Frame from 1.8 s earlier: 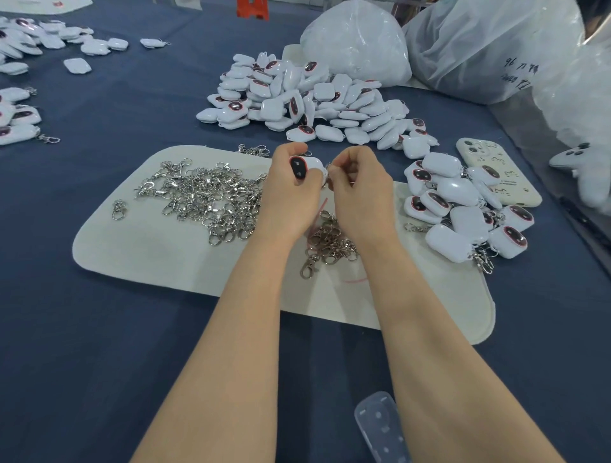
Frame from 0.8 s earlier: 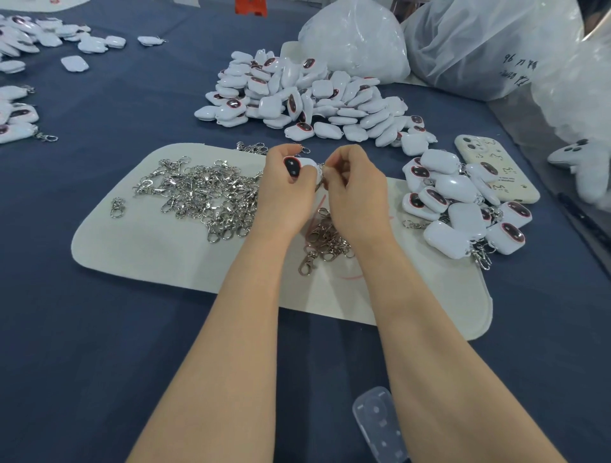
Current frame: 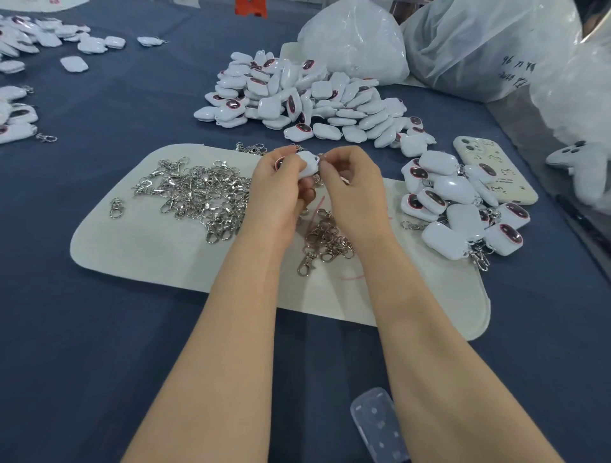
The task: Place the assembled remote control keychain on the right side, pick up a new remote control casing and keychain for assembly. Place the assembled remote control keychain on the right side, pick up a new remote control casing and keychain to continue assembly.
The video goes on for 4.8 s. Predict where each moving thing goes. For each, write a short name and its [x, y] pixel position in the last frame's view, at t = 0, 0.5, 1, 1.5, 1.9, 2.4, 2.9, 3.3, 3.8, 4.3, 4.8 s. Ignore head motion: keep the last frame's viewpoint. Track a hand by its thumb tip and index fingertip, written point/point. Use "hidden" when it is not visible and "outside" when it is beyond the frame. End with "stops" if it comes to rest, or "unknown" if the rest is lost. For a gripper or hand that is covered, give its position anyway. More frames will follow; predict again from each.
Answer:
silver keychain clasp with ring: [320, 170] [318, 173] [320, 167] [324, 168] [333, 171] [321, 163] [328, 160] [323, 162] [321, 159] [324, 158] [363, 170]
left hand: [297, 165]/[299, 149] [295, 163]/[296, 148] [298, 166]/[298, 150] [297, 163]/[296, 140] [299, 165]/[298, 147] [303, 163]/[302, 158] [314, 163]/[314, 161] [301, 161]/[297, 149] [304, 165]/[298, 168] [305, 165]/[302, 167] [303, 153]/[311, 147]
right hand: [323, 165]/[321, 159] [328, 162]/[323, 164] [320, 171]/[316, 163] [326, 162]/[318, 161] [323, 168]/[319, 161] [326, 164]/[322, 154] [334, 154]/[328, 151] [334, 160]/[327, 160] [323, 162]/[322, 156] [331, 155]/[323, 157] [319, 158]/[318, 148]

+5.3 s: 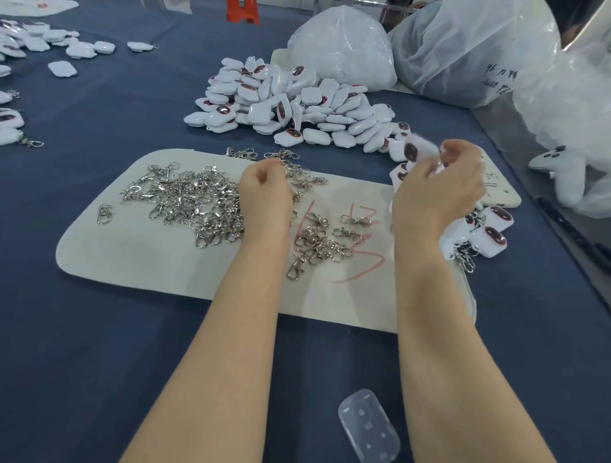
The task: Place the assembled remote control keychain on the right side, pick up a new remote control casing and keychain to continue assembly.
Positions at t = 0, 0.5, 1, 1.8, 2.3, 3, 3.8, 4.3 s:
white remote casing with dark red button panel: [420, 151] [421, 180] stops
silver keychain clasp with ring: [390, 187] [429, 198] stops
white remote casing with dark red button panel: [288, 137] [286, 138] [287, 127] [274, 158] [281, 171] [289, 171] [289, 179] [285, 177]
silver keychain clasp with ring: hidden hidden hidden hidden [315, 215] [324, 178] [320, 163] [314, 175]
left hand: [277, 168]/[283, 158] [256, 116]/[258, 111] [253, 122]/[258, 117] [277, 159]/[260, 153] [287, 173]/[282, 158] [290, 164]/[297, 144] [310, 166]/[316, 172] [301, 163]/[308, 164]
right hand: [438, 157]/[451, 141] [280, 146]/[276, 132] [299, 115]/[294, 129] [310, 196]/[312, 195] [325, 212]/[318, 212] [331, 183]/[327, 171] [317, 162]/[318, 158] [316, 166]/[309, 163]

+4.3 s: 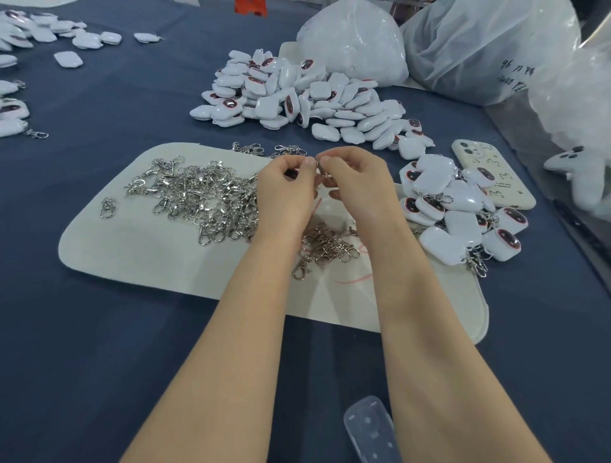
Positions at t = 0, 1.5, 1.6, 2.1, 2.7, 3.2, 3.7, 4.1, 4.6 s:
white remote casing with dark red button panel: [292, 174] [294, 172] [287, 165] [282, 156] [290, 164] [295, 172] [294, 171] stops
left hand: [309, 159]/[316, 160] [308, 164]/[312, 169] [307, 165]/[310, 168] [308, 159]/[309, 161] [311, 168]/[315, 171] [306, 166]/[311, 169] [303, 163]/[306, 165] [301, 162]/[304, 164] [299, 159]/[302, 159]

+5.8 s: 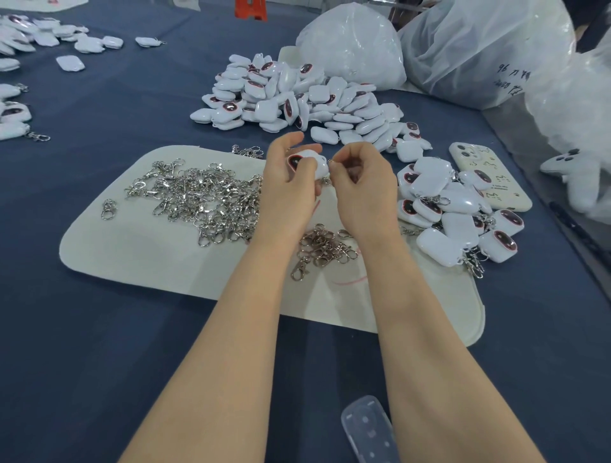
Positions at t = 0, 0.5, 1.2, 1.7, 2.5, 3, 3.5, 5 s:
white remote casing with dark red button panel: [307, 163] [308, 166] [309, 169] [303, 173] [306, 176] [307, 172] [308, 169] [302, 166]
silver keychain clasp with ring: [329, 176] [329, 168] [330, 170] [327, 170] [323, 167] stops
left hand: [307, 163]/[305, 135] [314, 166]/[315, 147] [315, 168]/[314, 150] [308, 171]/[308, 158] [308, 170]/[312, 165] [309, 167]/[313, 159] [306, 165]/[307, 161] [301, 163]/[302, 163]
right hand: [334, 163]/[333, 159] [334, 166]/[329, 160] [334, 166]/[332, 161] [331, 173]/[325, 168] [329, 161]/[320, 157] [325, 168]/[320, 157] [331, 160]/[323, 164] [319, 165]/[317, 154]

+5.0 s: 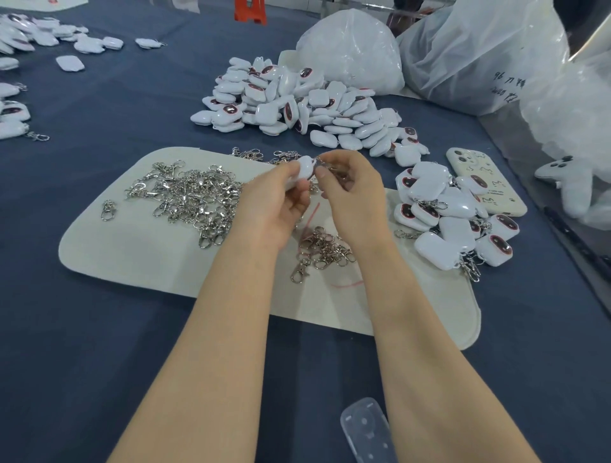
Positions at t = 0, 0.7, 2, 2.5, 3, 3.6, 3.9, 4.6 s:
white remote casing with dark red button panel: [302, 169] [301, 170] [436, 172] [458, 193] stops
silver keychain clasp with ring: [326, 167] [317, 169] hidden [482, 224] stops
white remote casing with dark red button panel: [324, 139] [324, 139] [324, 139] [316, 134] [323, 128] [293, 173] [271, 170] [275, 174]
silver keychain clasp with ring: hidden hidden hidden hidden hidden hidden [298, 210] [315, 189]
left hand: [301, 166]/[303, 166] [299, 165]/[300, 165] [290, 170]/[293, 159] [293, 126]/[295, 121] [295, 130]/[293, 123] [291, 168]/[294, 168] [272, 165]/[264, 164] [278, 171]/[268, 161]
right hand: [319, 168]/[318, 158] [327, 163]/[320, 163] [437, 166]/[468, 141] [306, 143]/[310, 130] [330, 122]/[327, 133] [319, 181]/[323, 181] [299, 208]/[300, 205] [319, 183]/[319, 177]

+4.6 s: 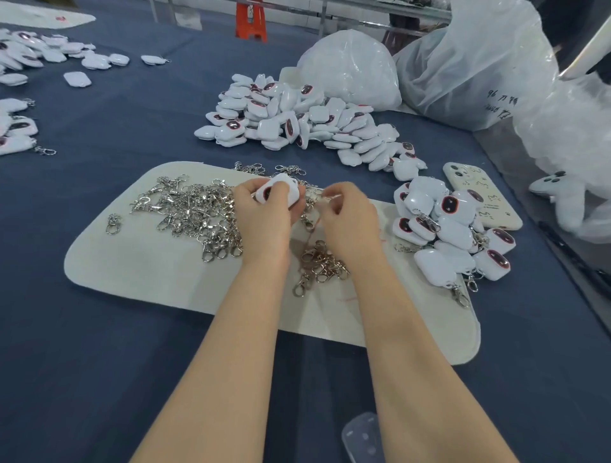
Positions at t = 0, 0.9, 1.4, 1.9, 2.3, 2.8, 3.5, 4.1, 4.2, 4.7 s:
white remote casing with dark red button panel: [278, 190] [295, 200] [295, 200] [285, 200] [293, 200] [288, 199] stops
silver keychain clasp with ring: [316, 203] [328, 190] [328, 191] [311, 194] [319, 199] [312, 194] stops
left hand: [280, 187]/[270, 177] [313, 181]/[323, 177] [319, 180]/[321, 185] [306, 177]/[308, 187] [312, 183]/[317, 185] [299, 183]/[307, 187] [295, 182]/[305, 185] stops
right hand: [319, 198]/[319, 192] [328, 177]/[315, 168] [335, 179]/[327, 166] [309, 192]/[305, 186] [320, 185]/[315, 185] [317, 189]/[311, 181] [305, 185]/[312, 183] stops

